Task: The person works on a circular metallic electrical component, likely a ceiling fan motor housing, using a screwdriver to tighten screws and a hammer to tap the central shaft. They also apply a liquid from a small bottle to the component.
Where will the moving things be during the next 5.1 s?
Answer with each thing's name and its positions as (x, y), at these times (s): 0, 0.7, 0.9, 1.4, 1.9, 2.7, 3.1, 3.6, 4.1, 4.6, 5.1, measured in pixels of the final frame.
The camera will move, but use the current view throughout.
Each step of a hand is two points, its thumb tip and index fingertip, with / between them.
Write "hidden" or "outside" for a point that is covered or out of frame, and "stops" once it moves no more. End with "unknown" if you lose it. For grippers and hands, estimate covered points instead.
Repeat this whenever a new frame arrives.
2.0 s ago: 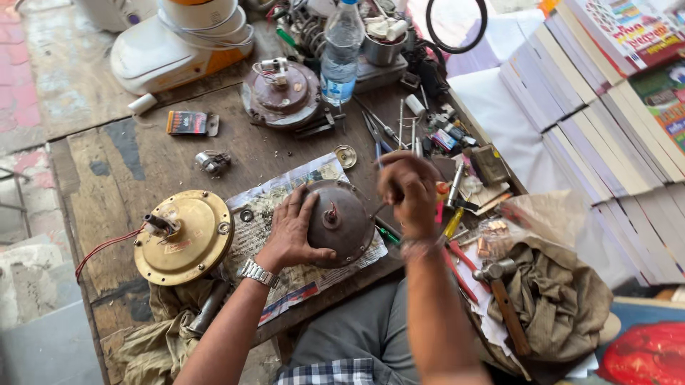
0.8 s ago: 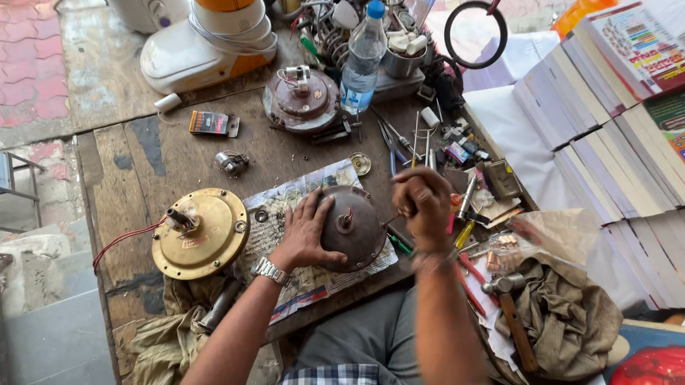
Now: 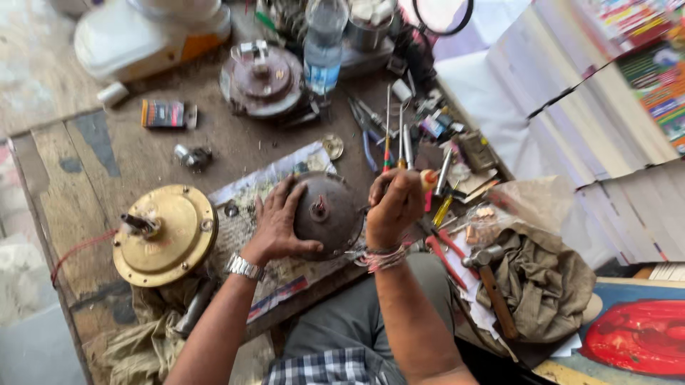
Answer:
black-handled screwdriver: (377, 203) (367, 190) (376, 183) (400, 190) (388, 206) (382, 177) (373, 174) (360, 167) (365, 160) (371, 159) (364, 166)
left hand: (321, 250)/(304, 182) (321, 246)/(301, 180) (324, 245)/(298, 181) (323, 234)/(295, 198) (324, 205)/(317, 195) (325, 203)/(313, 199) (323, 202)/(313, 198) (326, 201)/(315, 196) (328, 201)/(323, 194) stops
right hand: (401, 173)/(383, 180) (387, 154)/(383, 162) (390, 149)/(393, 151) (395, 186)/(440, 154) (380, 207)/(415, 172) (375, 177)/(410, 143) (364, 178)/(397, 138) (347, 173)/(359, 138) (364, 154)/(353, 157) (393, 119)/(387, 131) (375, 117)/(370, 132)

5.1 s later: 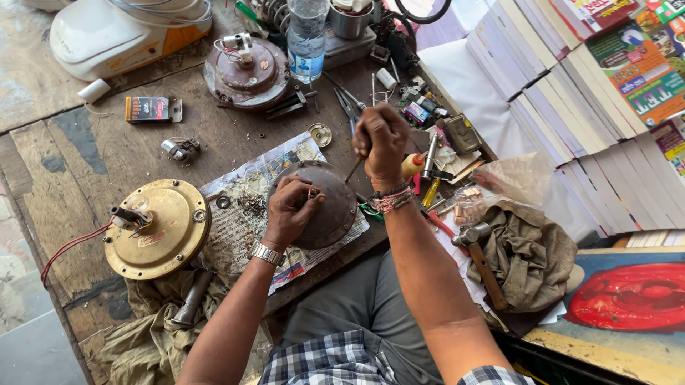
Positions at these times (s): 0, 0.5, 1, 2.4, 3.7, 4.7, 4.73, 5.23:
black-handled screwdriver: (359, 163) (356, 159) (359, 165) (384, 184) (367, 183) (359, 193) (359, 193) (355, 189)
right hand: (368, 113)/(363, 128) (357, 136)/(340, 140) (385, 123)/(372, 134) (372, 190)/(423, 148) (359, 199)/(366, 143) (379, 168)/(373, 164) (380, 165)/(374, 162) (363, 183)/(351, 185)

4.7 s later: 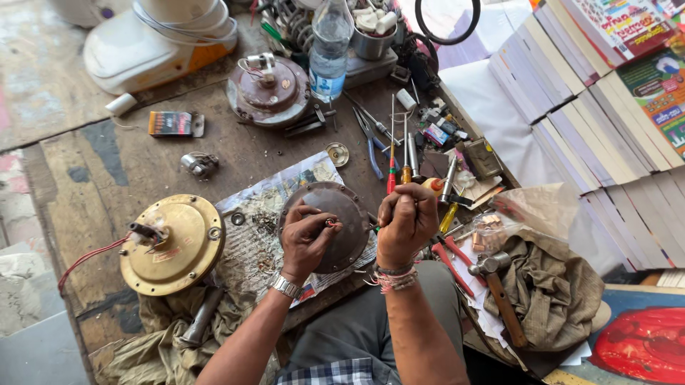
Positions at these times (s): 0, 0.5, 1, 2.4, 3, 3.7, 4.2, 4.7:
dark brown fan motor housing: (325, 228) (325, 228) (327, 231) (332, 237) (323, 234) (338, 259) (350, 252) (311, 227)
black-handled screwdriver: (381, 225) (382, 232) (395, 245) (413, 236) stops
left hand: (337, 228)/(333, 221) (333, 221)/(330, 214) (336, 225)/(332, 218) (338, 228)/(334, 220) (345, 214)/(347, 214) (310, 203)/(324, 225) (357, 249)/(334, 200) (288, 208)/(317, 200)
right hand: (403, 197)/(396, 193) (386, 218)/(373, 217) (418, 196)/(406, 209) (594, 180)/outside (355, 255)/(366, 235) (377, 251)/(356, 235) (379, 260)/(372, 232) (473, 272)/(487, 258)

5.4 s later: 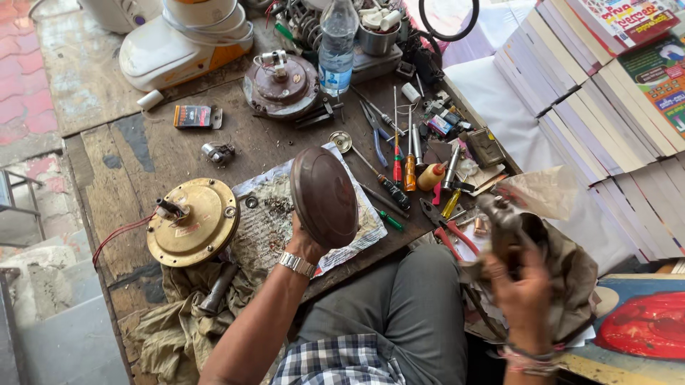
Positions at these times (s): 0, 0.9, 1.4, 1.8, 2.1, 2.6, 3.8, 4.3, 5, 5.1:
dark brown fan motor housing: (324, 198) (327, 201) (321, 212) (324, 193) (319, 192) (298, 223) (340, 217) (337, 225) (333, 214) (333, 216)
wooden-handled ball-peen hammer: (507, 244) (371, 227) (388, 218) (418, 217) (419, 226) (449, 246) (550, 287) stops
crumpled khaki rag: (550, 273) (528, 277) (528, 277) (528, 277) (528, 277) (547, 271) (555, 292) stops
left hand: (306, 178)/(329, 167) (326, 192)/(338, 178) (341, 207)/(339, 184) (315, 189)/(334, 181) (323, 193)/(328, 180) (298, 211)/(307, 201) (347, 185)/(346, 204) (326, 187)/(329, 211) (301, 197)/(297, 186) (313, 218)/(295, 192)
right hand: (492, 258)/(503, 238) (380, 251)/(380, 234) (383, 243)/(379, 227) (392, 240)/(395, 218) (396, 252)/(393, 234) (441, 262)/(448, 243) (370, 236)/(370, 221) (370, 230)/(367, 218) (374, 234)/(374, 220) (373, 232)/(374, 219)

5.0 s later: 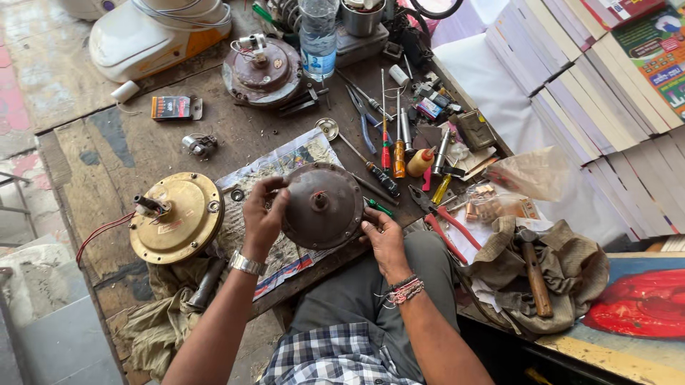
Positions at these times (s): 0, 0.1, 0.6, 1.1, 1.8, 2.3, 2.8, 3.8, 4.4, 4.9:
wooden-handled ball-peen hammer: (533, 271) (533, 271) (533, 271) (533, 271) (533, 271) (533, 271) (533, 271) (552, 253) (421, 281) (421, 245)
left hand: (286, 190)/(283, 178) (300, 210)/(281, 185) (340, 232)/(299, 181) (339, 231)/(298, 180) (325, 222)/(308, 179) (329, 235)/(308, 181) (335, 225)/(299, 176) (339, 189)/(319, 161) (311, 170)/(325, 173) (310, 171)/(325, 174)
right hand: (363, 223)/(364, 209) (362, 221)/(363, 208) (374, 217)/(374, 207) (377, 218)/(377, 208) (302, 190)/(304, 196) (301, 183)/(312, 204) (443, 213)/(457, 202) (542, 263)/(569, 258) (394, 276)/(394, 257) (397, 251)/(391, 239)

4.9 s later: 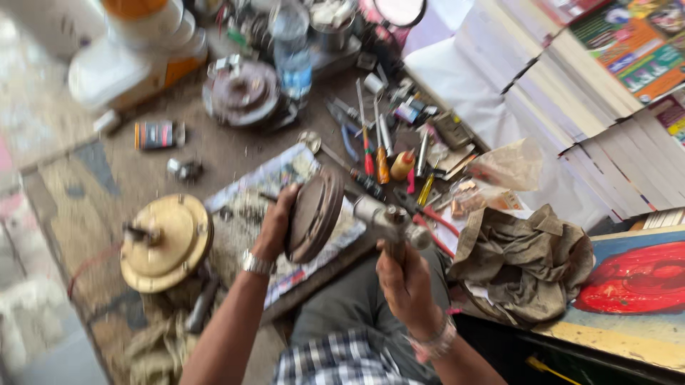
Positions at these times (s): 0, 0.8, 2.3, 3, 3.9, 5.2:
dark brown fan motor housing: (315, 215) (323, 221) (316, 244) (326, 232) (301, 222) (311, 221)
wooden-handled ball-peen hammer: (396, 244) (486, 254) (486, 254) (486, 254) (486, 254) (494, 244)
left hand: (290, 186)/(306, 187) (313, 200)/(295, 185) (310, 196)/(306, 225) (323, 203)/(326, 215) (289, 190)/(293, 215) (314, 248)/(276, 208)
right hand: (379, 254)/(372, 243) (378, 247)/(365, 217) (345, 236)/(337, 232) (349, 240)/(340, 224) (348, 222)/(350, 209) (490, 254)/(509, 240)

